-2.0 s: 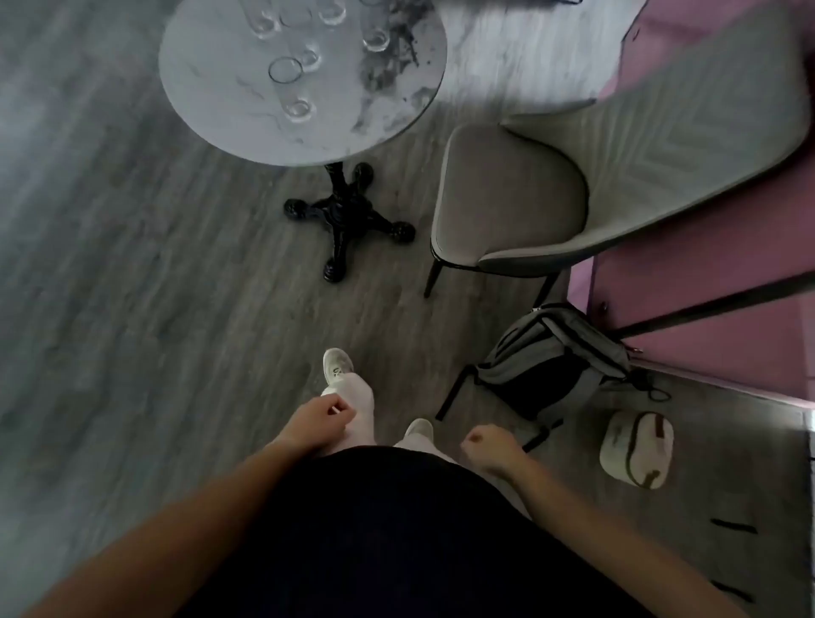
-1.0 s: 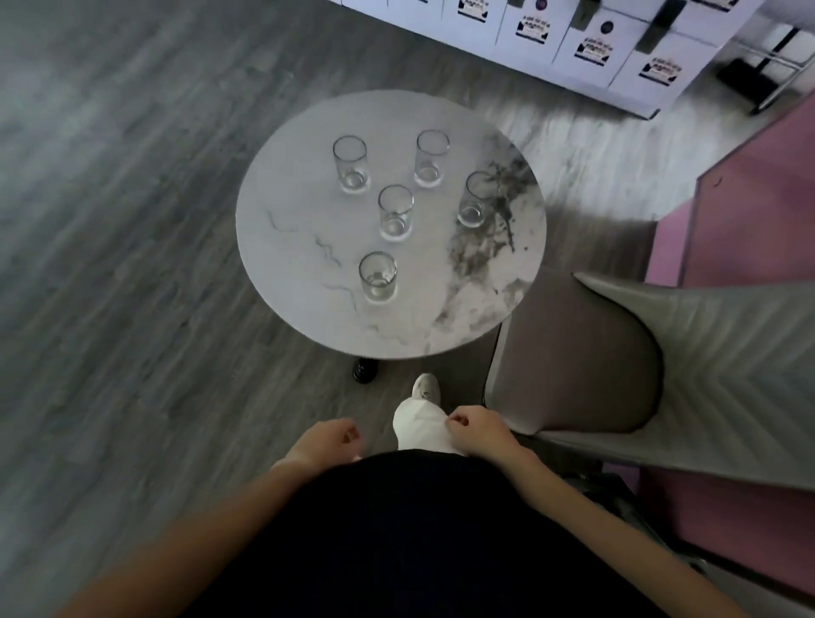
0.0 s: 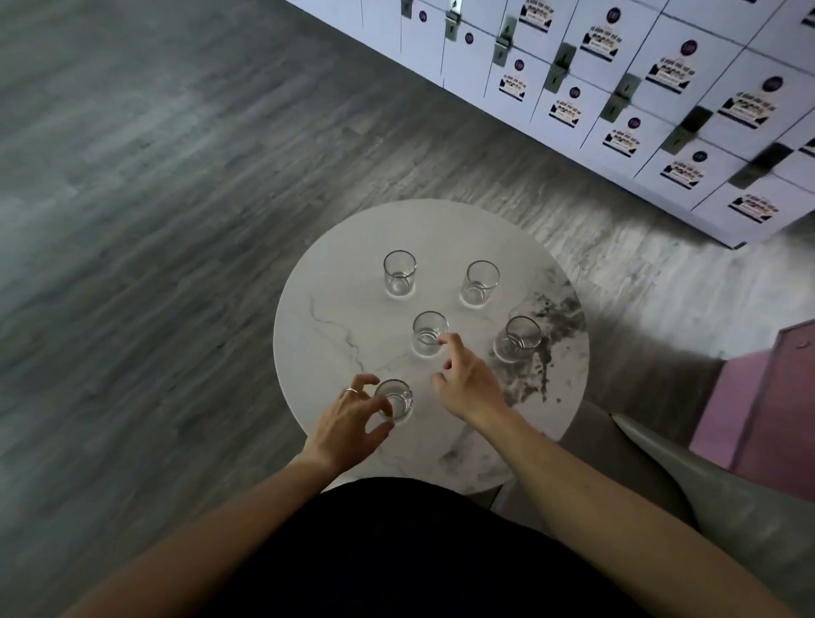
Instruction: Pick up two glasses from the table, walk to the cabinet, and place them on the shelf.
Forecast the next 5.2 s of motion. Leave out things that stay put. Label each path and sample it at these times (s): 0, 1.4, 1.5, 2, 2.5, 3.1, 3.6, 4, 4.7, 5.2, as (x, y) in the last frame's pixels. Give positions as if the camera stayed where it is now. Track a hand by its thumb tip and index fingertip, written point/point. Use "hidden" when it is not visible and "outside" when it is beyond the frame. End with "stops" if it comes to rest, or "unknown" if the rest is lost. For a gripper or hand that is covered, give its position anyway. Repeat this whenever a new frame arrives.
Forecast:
clear drinking glass: (393, 400) (215, 295) (140, 267) outside hidden hidden hidden hidden hidden hidden
clear drinking glass: (430, 333) (293, 266) (231, 235) outside hidden hidden hidden hidden hidden hidden
left hand: (389, 429)/(386, 414) (218, 304)/(201, 301) (145, 277)/(122, 272) outside unknown
right hand: (439, 373)/(439, 345) (284, 267)/(299, 263) (218, 237)/(238, 234) outside unknown

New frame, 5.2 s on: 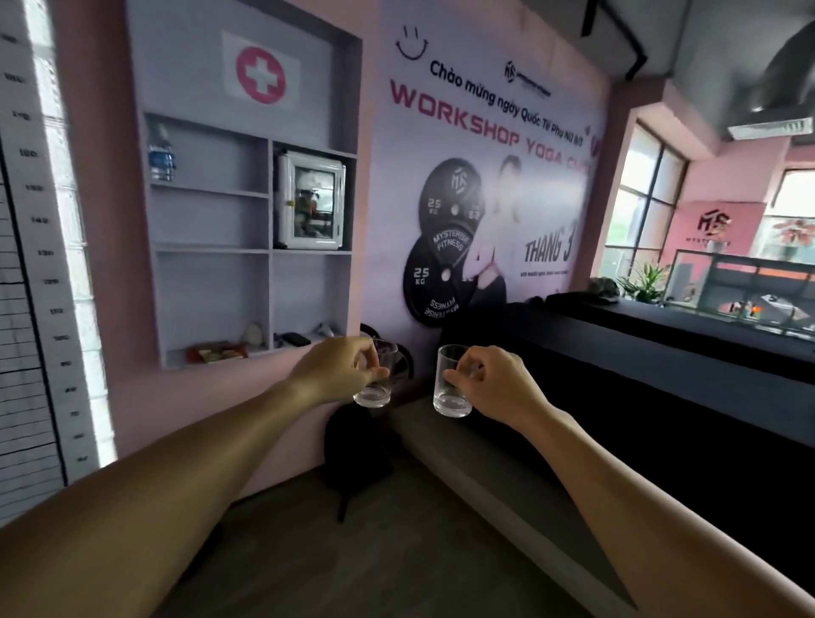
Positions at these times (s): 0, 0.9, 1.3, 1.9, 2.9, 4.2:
clear drinking glass: (374, 375) (290, 285) (266, 253) (226, 232) (191, 225) (169, 228)
clear drinking glass: (453, 380) (334, 289) (306, 257) (261, 235) (211, 232) (186, 229)
left hand: (389, 374)/(372, 372) (298, 285)/(288, 286) (274, 250)/(264, 253) (232, 231)/(224, 233) (191, 226)/(190, 225) (174, 233)/(172, 231)
right hand: (446, 375)/(456, 378) (329, 287)/(336, 290) (302, 254)/(308, 257) (258, 233)/(263, 235) (209, 229)/(212, 230) (184, 227)/(193, 233)

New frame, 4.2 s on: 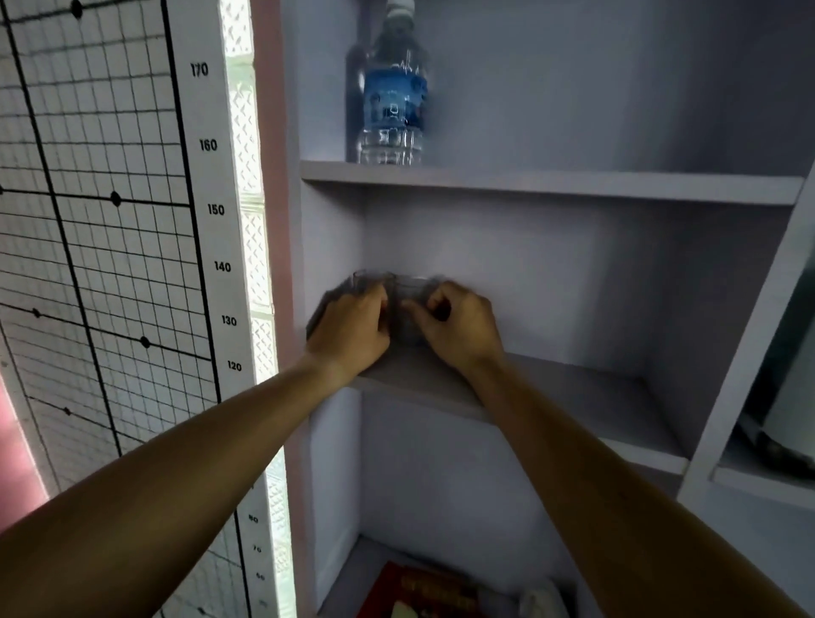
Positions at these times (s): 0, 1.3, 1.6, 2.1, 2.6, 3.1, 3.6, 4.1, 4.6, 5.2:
left hand: (380, 318)/(380, 310) outside unknown
right hand: (408, 303)/(432, 320) outside outside unknown

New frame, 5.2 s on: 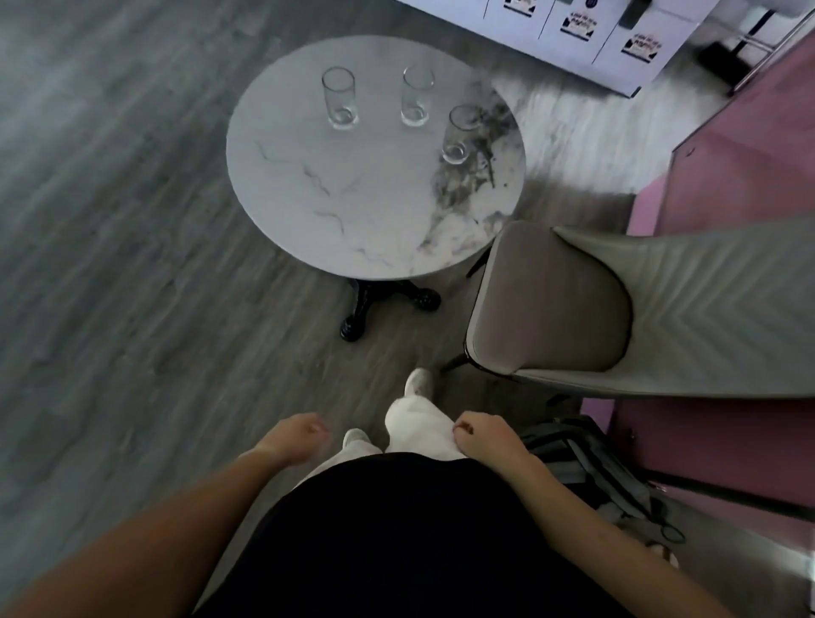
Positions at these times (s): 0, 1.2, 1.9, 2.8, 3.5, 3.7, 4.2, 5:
clear drinking glass: (416, 96) (416, 96) (402, 44) outside hidden hidden hidden hidden
clear drinking glass: (460, 135) (460, 135) (464, 57) outside hidden hidden hidden hidden
left hand: (326, 436)/(325, 438) (417, 109)/(416, 94) (411, 29)/(399, 29) unknown
right hand: (462, 428)/(458, 437) (458, 141)/(465, 132) (464, 48)/(473, 60) unknown

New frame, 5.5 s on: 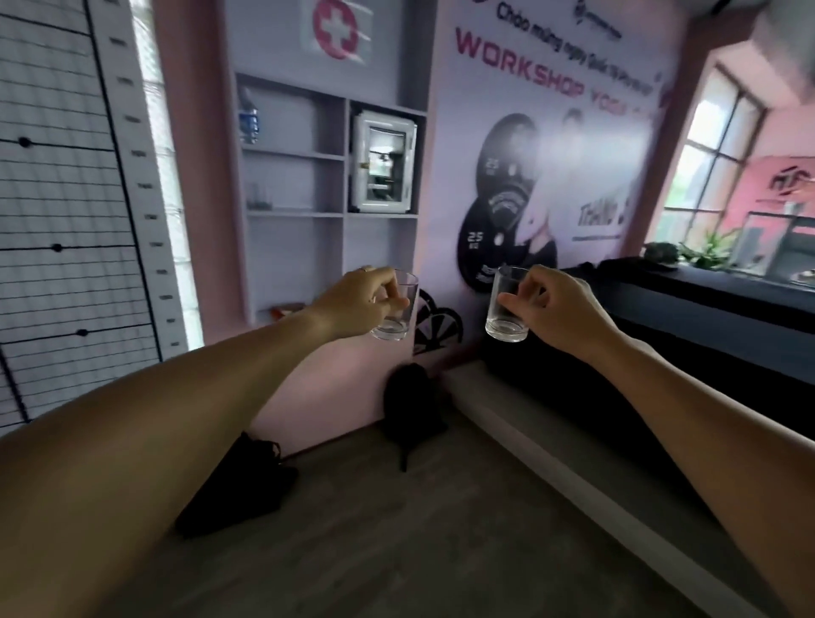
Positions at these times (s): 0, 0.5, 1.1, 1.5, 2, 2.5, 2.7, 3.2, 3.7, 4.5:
clear drinking glass: (395, 306) (307, 268) (227, 214) (261, 213) (308, 200) (284, 192) (272, 191) (262, 192) stops
clear drinking glass: (511, 303) (383, 258) (296, 211) (316, 211) (351, 200) (318, 193) (303, 190) (284, 193) (276, 195) (275, 194)
left hand: (406, 303)/(394, 305) (316, 264)/(305, 267) (236, 213)/(228, 214) (268, 211)/(262, 212) (313, 199)/(307, 200) (290, 192)/(285, 195) (279, 190)/(274, 192) (267, 191)/(262, 191) (267, 193)/(256, 185) (258, 198)/(258, 190)
right hand: (499, 298)/(521, 305) (374, 255)/(389, 259) (290, 209)/(304, 212) (311, 209)/(321, 212) (347, 198)/(354, 201) (314, 193)/(320, 194) (299, 190)/(306, 192) (279, 192)/(286, 192) (274, 193)/(277, 189) (278, 199)/(281, 200)

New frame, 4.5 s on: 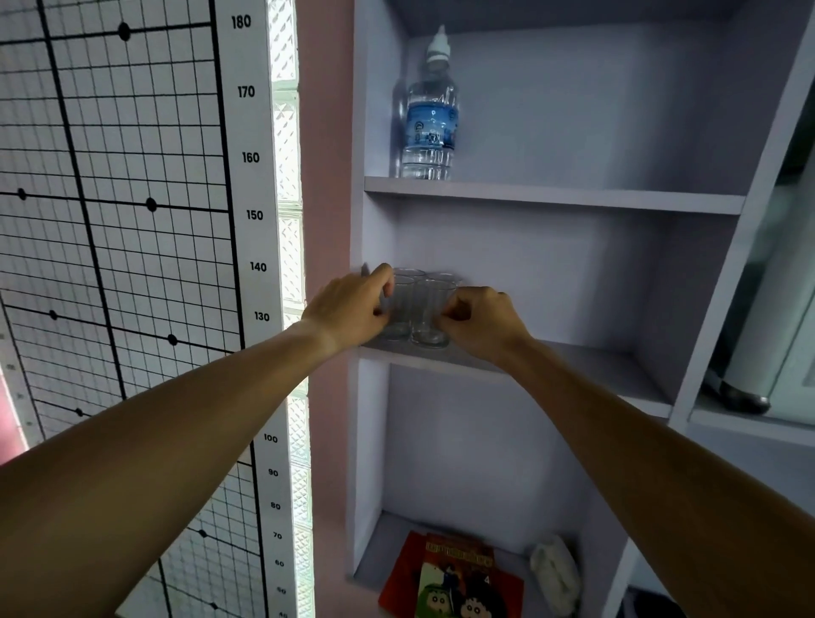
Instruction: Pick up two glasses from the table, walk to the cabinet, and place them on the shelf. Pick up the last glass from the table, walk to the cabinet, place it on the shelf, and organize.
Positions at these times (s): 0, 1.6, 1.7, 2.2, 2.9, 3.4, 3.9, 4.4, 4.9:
right hand: (442, 324)/(444, 329) outside outside unknown

